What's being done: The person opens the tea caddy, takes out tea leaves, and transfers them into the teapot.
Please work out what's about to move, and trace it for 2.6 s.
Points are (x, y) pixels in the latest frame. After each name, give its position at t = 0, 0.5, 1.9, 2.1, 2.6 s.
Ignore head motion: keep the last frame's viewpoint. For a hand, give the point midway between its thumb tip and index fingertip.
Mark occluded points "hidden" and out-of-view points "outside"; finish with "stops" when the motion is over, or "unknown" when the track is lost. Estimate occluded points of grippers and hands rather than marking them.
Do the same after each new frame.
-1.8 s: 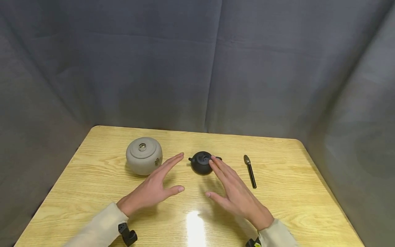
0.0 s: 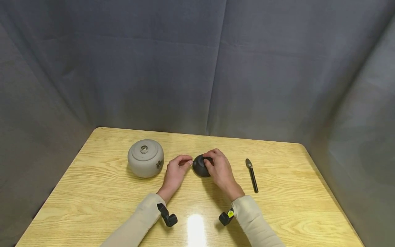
small black teapot lid: (204, 161) (204, 161) (213, 151) (216, 149) (218, 153)
right hand: (203, 156) (204, 156) (213, 148) (216, 147) (219, 149)

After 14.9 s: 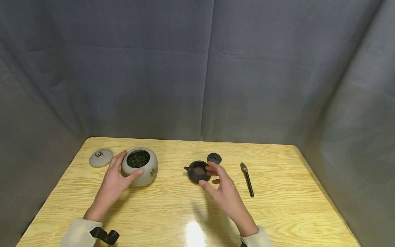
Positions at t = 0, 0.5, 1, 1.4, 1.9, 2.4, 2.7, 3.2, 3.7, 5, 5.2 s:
dark tea scoop: (248, 180) (248, 180) (248, 179) (248, 178) (256, 174) (258, 172) (258, 172) (257, 169) (247, 163) (168, 154) (158, 154)
right hand: (205, 168) (242, 168) (248, 182) (249, 183) (258, 175) (260, 172) (260, 170) (258, 167) (250, 161) (176, 153) (166, 153)

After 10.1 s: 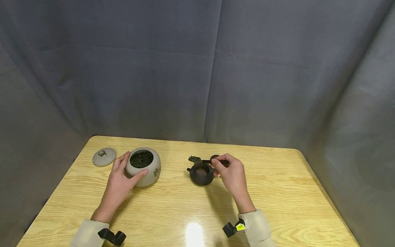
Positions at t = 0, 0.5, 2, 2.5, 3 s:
dark tea scoop: (209, 162) (217, 169) (214, 169) (201, 162) (164, 156)
right hand: (213, 159) (221, 166) (218, 166) (206, 161) (172, 156)

